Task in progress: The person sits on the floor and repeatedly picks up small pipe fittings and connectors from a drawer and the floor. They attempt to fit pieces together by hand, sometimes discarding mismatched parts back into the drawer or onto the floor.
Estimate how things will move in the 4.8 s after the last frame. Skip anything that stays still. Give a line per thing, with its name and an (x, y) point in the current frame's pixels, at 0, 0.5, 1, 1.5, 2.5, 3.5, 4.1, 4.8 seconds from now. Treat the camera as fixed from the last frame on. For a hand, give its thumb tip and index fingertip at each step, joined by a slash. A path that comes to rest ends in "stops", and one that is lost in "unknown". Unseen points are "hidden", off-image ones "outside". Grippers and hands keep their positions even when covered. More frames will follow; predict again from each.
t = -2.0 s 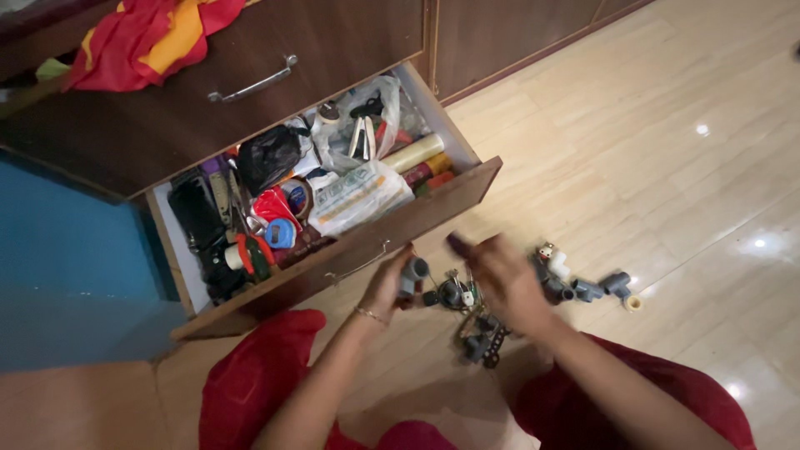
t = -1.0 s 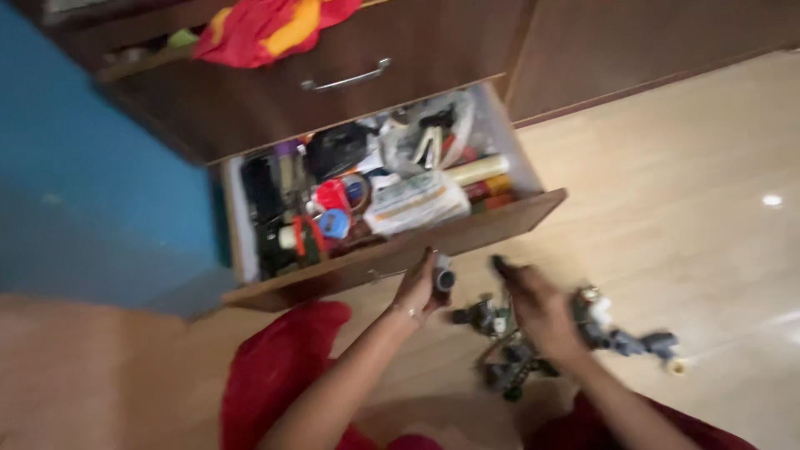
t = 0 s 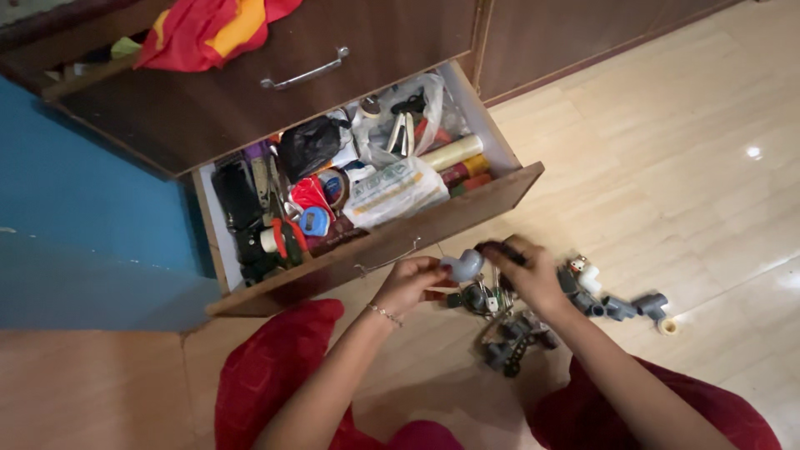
dark wiping cloth: (502, 251) (463, 258) (491, 279) (491, 309) (596, 289) (659, 329) (620, 335) (587, 335)
light grey pipe elbow: (464, 265) (481, 254) (475, 240) (395, 230) hidden hidden hidden hidden
grey pipe tee: (651, 306) (651, 306) (651, 306) (651, 306) (651, 306) (651, 306) (654, 314) (607, 299)
left hand: (443, 271)/(451, 270) (452, 264)/(461, 279) (476, 256)/(470, 268) (393, 239)/(385, 238) (379, 257)/(371, 221) (366, 299)/(343, 236) (394, 310)/(358, 245) (405, 298)/(372, 230)
right hand: (489, 256)/(485, 250) (470, 293)/(456, 266) (494, 245)/(479, 249) (489, 313)/(491, 309) (602, 300)/(594, 285) (644, 323)/(686, 313) (638, 321)/(655, 330) (598, 312)/(580, 322)

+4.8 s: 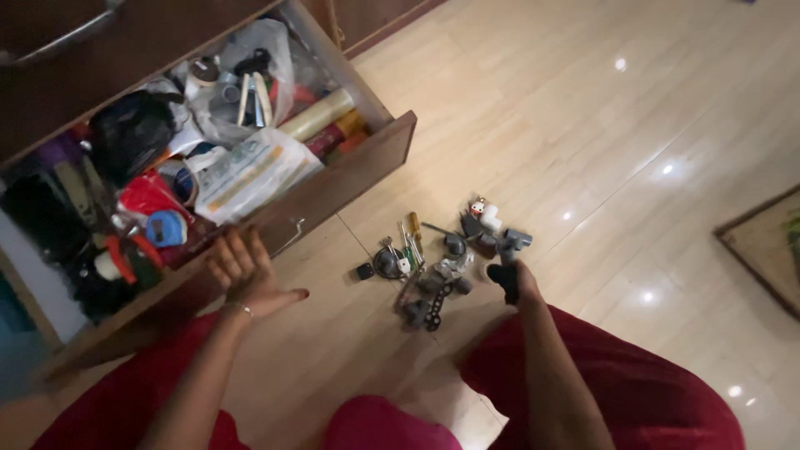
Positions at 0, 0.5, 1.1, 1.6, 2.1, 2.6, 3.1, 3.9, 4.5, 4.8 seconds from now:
dark wiping cloth: (504, 280) (408, 326) (373, 264) (327, 284) (337, 310) (344, 315) (342, 301) (328, 281) (352, 330) (337, 290)
grey pipe tee: (514, 244) (369, 329) (326, 286) (312, 288) (288, 273) (296, 280) (299, 277) (300, 292) (330, 295) (317, 282)
left hand: (306, 295)/(247, 229) (360, 304)/(365, 290) (328, 264)/(339, 254) (304, 245)/(315, 258) (320, 257)/(316, 268) (343, 269)/(320, 264) (335, 266)/(315, 262) (338, 297)/(321, 270) (336, 293)/(341, 286) (320, 271)/(326, 262)
right hand: (511, 256)/(496, 269) (407, 351)/(394, 303) (385, 252)/(377, 240) (347, 300)/(327, 278) (340, 315)/(315, 299) (345, 314)/(334, 310) (352, 320)/(349, 314) (355, 303)/(315, 285) (344, 326)/(339, 322) (347, 303)/(346, 313)

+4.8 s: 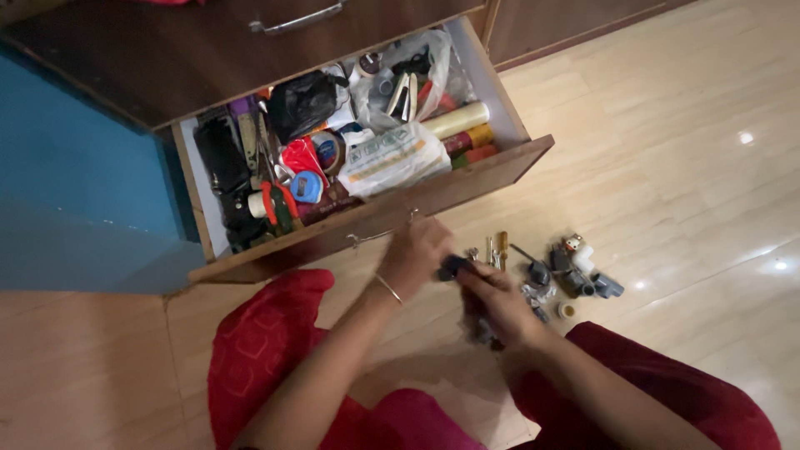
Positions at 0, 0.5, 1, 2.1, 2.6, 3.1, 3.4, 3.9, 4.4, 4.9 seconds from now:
dark wiping cloth: (455, 266) (448, 239) (452, 237) (521, 201) (476, 198) (439, 244) (493, 205) (452, 254) (459, 249) (479, 279)
grey pipe tee: (441, 254) (419, 238) (429, 220) (439, 208) (459, 219) (457, 217) (472, 228) (452, 230) (454, 225) (475, 224)
left hand: (438, 247)/(445, 240) (393, 215)/(411, 218) (422, 206)/(420, 202) (431, 232)/(427, 235) (459, 243)/(453, 243) (434, 235)/(449, 234) (449, 230)/(470, 240) (429, 217)/(441, 219) (432, 208)/(439, 215) (480, 227)/(462, 203)
right hand: (461, 279)/(458, 287) (459, 265)/(456, 253) (455, 259)/(442, 242) (513, 210)/(510, 198) (476, 226)/(477, 196) (475, 264)/(449, 234) (494, 233)/(491, 203) (462, 274)/(455, 250) (463, 274)/(450, 245) (472, 259)/(467, 263)

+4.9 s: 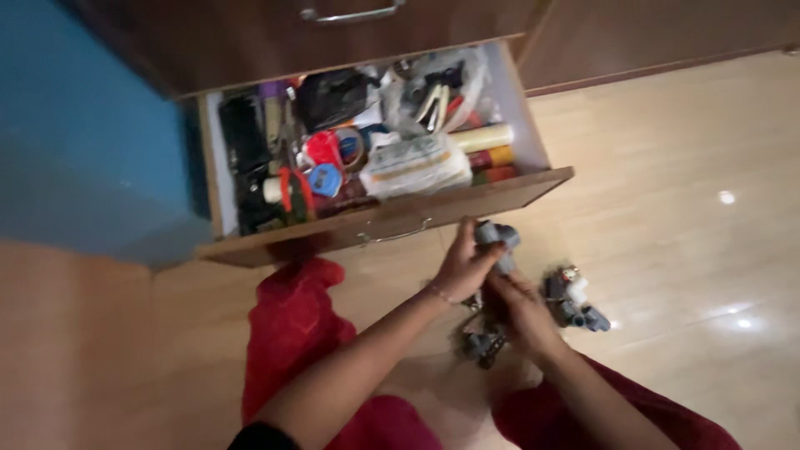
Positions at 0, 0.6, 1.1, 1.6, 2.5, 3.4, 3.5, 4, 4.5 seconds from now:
dark wiping cloth: (495, 297) (522, 251) (471, 291) (490, 298) (480, 247) (528, 254) (563, 278) (578, 371) (595, 342)
grey pipe tee: (498, 243) (452, 252) (464, 259) (471, 259) (457, 254) hidden hidden hidden hidden
left hand: (502, 247)/(487, 220) (457, 229)/(455, 238) (484, 269)/(480, 248) (489, 285)/(482, 254) (460, 267)/(458, 223) (412, 247)/(404, 246) (417, 263)/(414, 234) (410, 256)/(408, 204) (417, 281)/(409, 211)
right hand: (491, 277)/(484, 280) (517, 268)/(513, 248) (469, 301)/(466, 293) (485, 301)/(478, 288) (469, 263)/(473, 252) (526, 251)/(522, 245) (556, 270)/(552, 269) (573, 362)/(569, 356) (570, 331)/(591, 324)

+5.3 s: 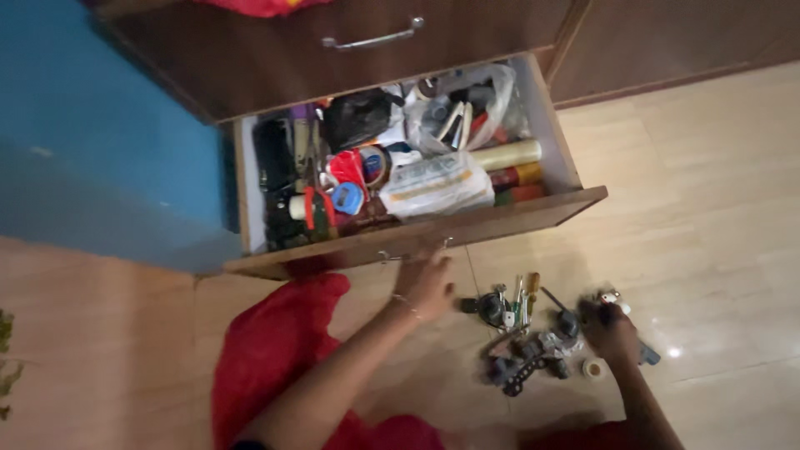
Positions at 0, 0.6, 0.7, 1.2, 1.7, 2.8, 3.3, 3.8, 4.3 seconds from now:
dark wiping cloth: (598, 315) (539, 349) (527, 342) (521, 331) (517, 338) (514, 286) (536, 292) (522, 258) (480, 254)
short grey pipe connector: (591, 312) (502, 335) (505, 323) (501, 307) hidden (491, 271) (521, 274) (505, 257) (465, 254)
left hand: (451, 290)/(445, 263) (502, 356)/(510, 316) (506, 345)/(506, 312) (493, 313)/(509, 292) (500, 319)/(516, 299) (496, 273)/(502, 268) (505, 279)/(504, 265) (501, 268)/(501, 279) (461, 248)/(474, 256)
right hand: (585, 306)/(599, 305) (526, 352)/(538, 331) (522, 352)/(528, 332) (513, 332)/(504, 311) (512, 339)/(500, 318) (506, 306)/(504, 273) (547, 265)/(527, 277) (527, 267)/(521, 254) (473, 298)/(473, 247)

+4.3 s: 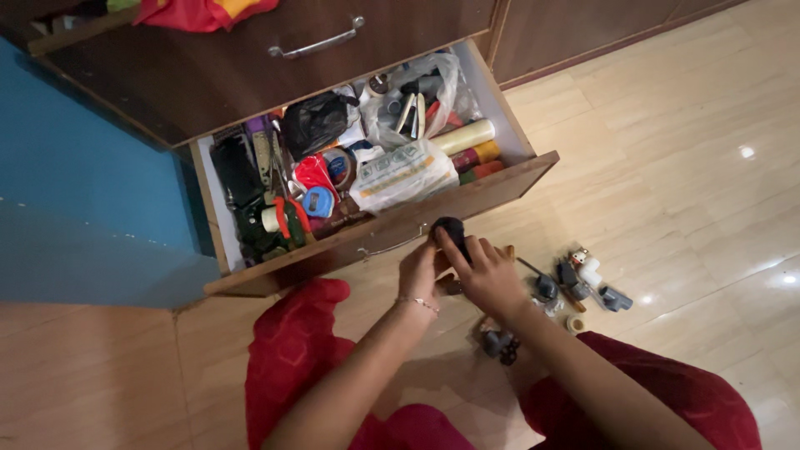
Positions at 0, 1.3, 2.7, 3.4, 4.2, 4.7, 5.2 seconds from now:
dark wiping cloth: (450, 234) (583, 259) (722, 290) (710, 290) (662, 270) (576, 243) (526, 325)
dark grey pipe fitting: (615, 299) (615, 299) (615, 299) (604, 302) (562, 275) (527, 267) (503, 308)
left hand: (433, 233)/(447, 239) (376, 143)/(382, 141) (584, 315)/(577, 305) (619, 318)/(623, 307) (576, 297)/(553, 268) (525, 291)/(521, 246) (483, 313)/(511, 293)
right hand: (451, 276)/(443, 228) (587, 275)/(576, 253) (726, 291)/(728, 297) (723, 298)/(718, 290) (667, 273)/(661, 271) (588, 268)/(583, 242) (517, 336)/(510, 328)

